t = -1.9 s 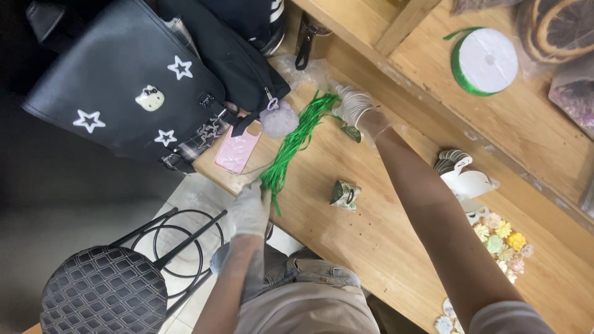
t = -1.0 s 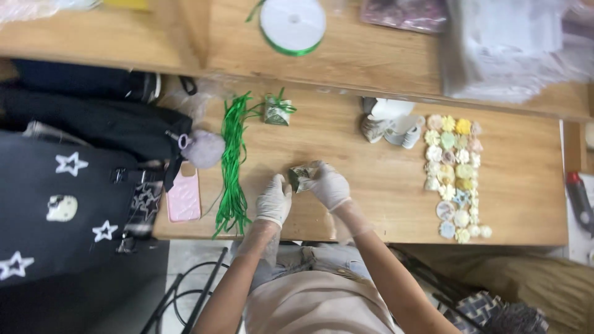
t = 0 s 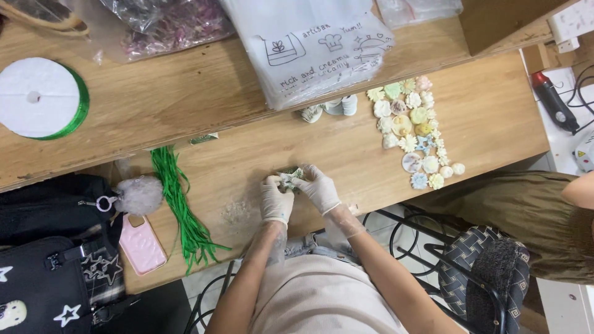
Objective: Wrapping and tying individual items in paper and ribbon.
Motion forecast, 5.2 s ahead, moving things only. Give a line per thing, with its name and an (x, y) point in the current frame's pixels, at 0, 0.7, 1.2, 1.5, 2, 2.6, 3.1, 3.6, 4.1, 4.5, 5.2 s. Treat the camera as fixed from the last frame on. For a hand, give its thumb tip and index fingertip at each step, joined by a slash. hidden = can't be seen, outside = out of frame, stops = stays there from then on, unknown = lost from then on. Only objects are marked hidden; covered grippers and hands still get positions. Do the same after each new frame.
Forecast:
leaf-patterned paper gift box: (291, 179) (285, 181) (285, 181) (285, 182) (285, 181) (275, 187) (269, 181) (279, 184) (280, 183) (282, 184) (293, 181)
left hand: (290, 189)/(280, 179) (293, 190)/(280, 191) (292, 191)/(280, 188) (291, 191)/(283, 190) (292, 192)/(282, 186) (262, 193)/(257, 188) (293, 196)/(287, 191) (281, 195)/(276, 189) (280, 194)/(277, 189) (287, 197)/(284, 188) (287, 192)/(283, 179)
right hand: (293, 181)/(299, 167) (290, 183)/(293, 168) (292, 181)/(294, 168) (291, 183)/(287, 175) (288, 183)/(287, 173) (289, 180)/(275, 174) (284, 184)/(282, 180) (284, 188)/(287, 187) (285, 190)/(283, 182) (287, 193)/(288, 183) (310, 174)/(310, 170)

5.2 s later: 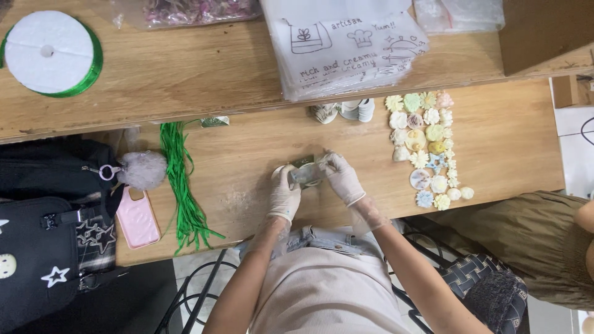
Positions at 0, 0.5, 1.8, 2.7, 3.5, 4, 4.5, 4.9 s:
leaf-patterned paper gift box: (303, 172) (311, 171) (331, 119) hidden (347, 93) stops
small clear printed plastic bag: hidden (312, 172) (301, 176) (295, 157) (355, 195) (353, 198) (332, 198) (314, 224)
ring-shaped floral wax ornament: hidden (312, 173) (301, 176) (294, 161) (353, 195) (353, 204) (332, 202) (312, 227)
left hand: (295, 183)/(293, 169) (306, 167)/(292, 156) (316, 185)/(294, 152) (312, 174)/(290, 144) (353, 203)/(354, 183) (346, 181)/(350, 173) (325, 183)/(335, 180) (309, 206)/(323, 216)
right hand: (321, 167)/(321, 163) (331, 168)/(327, 162) (345, 108)/(346, 107) (316, 168)/(310, 144) (365, 205)/(353, 177) (386, 188)/(373, 185) (363, 171)/(353, 169) (358, 204)/(357, 188)

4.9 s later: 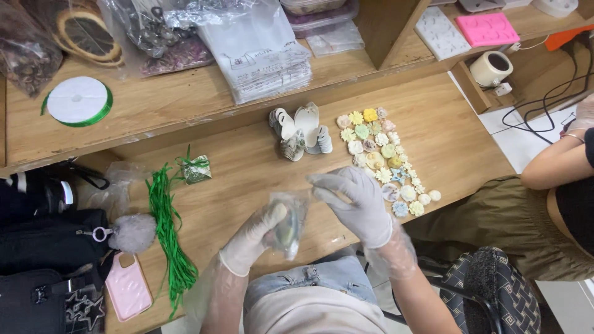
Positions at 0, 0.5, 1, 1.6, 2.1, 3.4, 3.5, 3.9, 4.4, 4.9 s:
small clear printed plastic bag: (287, 223) (289, 234) (275, 205) (281, 196) (295, 195) (287, 206) (285, 209) stops
ring-shaped floral wax ornament: (286, 225) (282, 231) (268, 207) (278, 196) (294, 196) (369, 188) (369, 185) (371, 184) (375, 179) (377, 179)
left hand: (278, 205)/(294, 216) (291, 238)/(289, 228) (249, 204)/(270, 198) (260, 188)/(257, 171) (281, 188)/(283, 171) (273, 201)/(278, 192) (270, 204)/(276, 196) (270, 208)/(276, 201) stops
right hand: (316, 192)/(311, 179) (310, 215)/(297, 204) (299, 193)/(300, 194) (314, 198)/(304, 201) (319, 200)/(307, 195) (378, 189)/(374, 189) (379, 187)/(375, 185) (365, 189)/(378, 183) (369, 187)/(381, 177) (370, 187)/(384, 176)

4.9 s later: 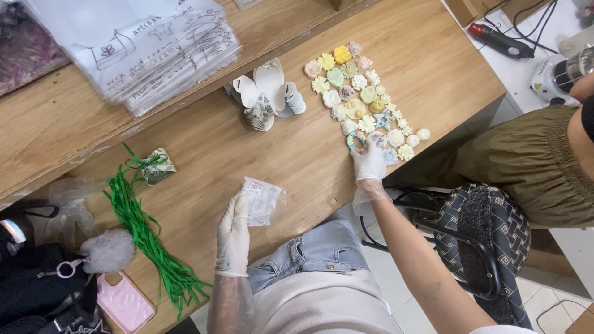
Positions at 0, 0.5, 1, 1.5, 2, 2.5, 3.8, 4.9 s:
small clear printed plastic bag: (261, 201) (259, 195) (256, 199) (262, 170) (262, 171) (296, 201) (284, 135) (134, 75)
ring-shaped floral wax ornament: (357, 142) (355, 155) stops
left hand: (243, 201)/(250, 193) (234, 192)/(243, 185) (236, 184)/(242, 182) (239, 192)/(237, 184) (256, 184)/(265, 178) (282, 192)/(289, 195) (232, 171)/(188, 140) (232, 116)/(200, 86)
right hand: (351, 152)/(365, 138) (321, 152)/(326, 139) (254, 171)/(256, 175) (274, 144)/(274, 151) (292, 156)/(289, 159) (305, 169)/(305, 179) (316, 146)/(315, 126) (116, 144)/(99, 43)

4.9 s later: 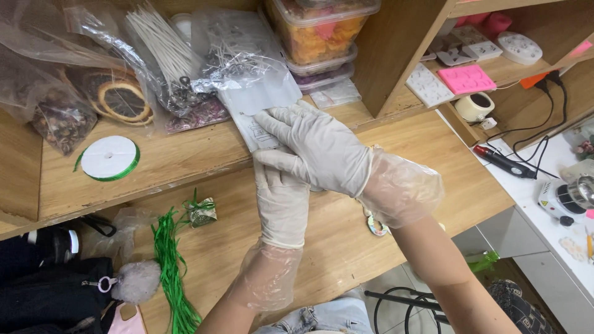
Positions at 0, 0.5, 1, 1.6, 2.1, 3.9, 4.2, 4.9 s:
small clear printed plastic bag: (265, 133) (258, 129) (261, 129) (288, 124) (276, 124) (288, 127) (323, 124) (284, 136)
left hand: (302, 167)/(290, 145) (309, 167)/(287, 138) (255, 191)/(241, 169) (282, 149)/(273, 135) (283, 143)/(234, 117) unknown
right hand: (262, 162)/(262, 115) (253, 157)/(257, 114) (254, 171)/(260, 113) (304, 153)/(315, 123) (303, 132)/(317, 100) (296, 147)/(321, 109) (307, 148)/(341, 113) (296, 148)/(319, 109)

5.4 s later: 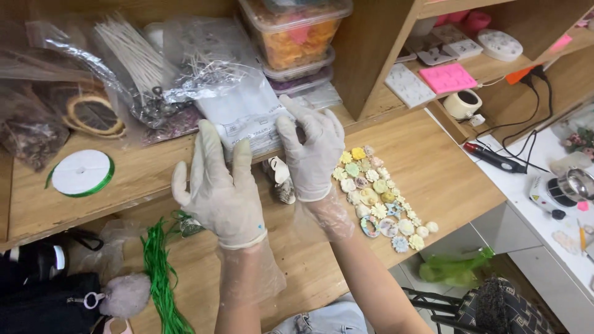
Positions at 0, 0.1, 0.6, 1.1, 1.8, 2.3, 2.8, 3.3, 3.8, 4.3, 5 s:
leaf-patterned gift box with ribbon: (190, 224) (190, 224) (190, 224) (190, 224) (190, 224) (187, 234) (253, 238) (282, 254) (303, 263) (309, 266) (308, 262)
green ribbon bow: hidden hidden (166, 212) (166, 212) hidden hidden (265, 232) (293, 240) (291, 238) (296, 249) (302, 245)
left hand: (246, 142)/(205, 124) (242, 140)/(202, 124) (246, 150)/(195, 126) (214, 279)/(169, 232) (251, 289)/(253, 261) (207, 218)/(177, 227) (266, 241)/(239, 222) (292, 266)/(270, 237) (286, 260)/(302, 254) (313, 286)/(306, 253) (314, 284)/(302, 250)
right hand: (278, 119)/(286, 100) (274, 116)/(283, 99) (275, 134)/(277, 102) (312, 180)/(307, 167) (306, 229)/(300, 223) (316, 225)/(311, 219) (276, 241)/(278, 214) (311, 219)/(309, 216) (328, 217)/(324, 217) (312, 253)/(309, 242) (322, 234)/(323, 232)

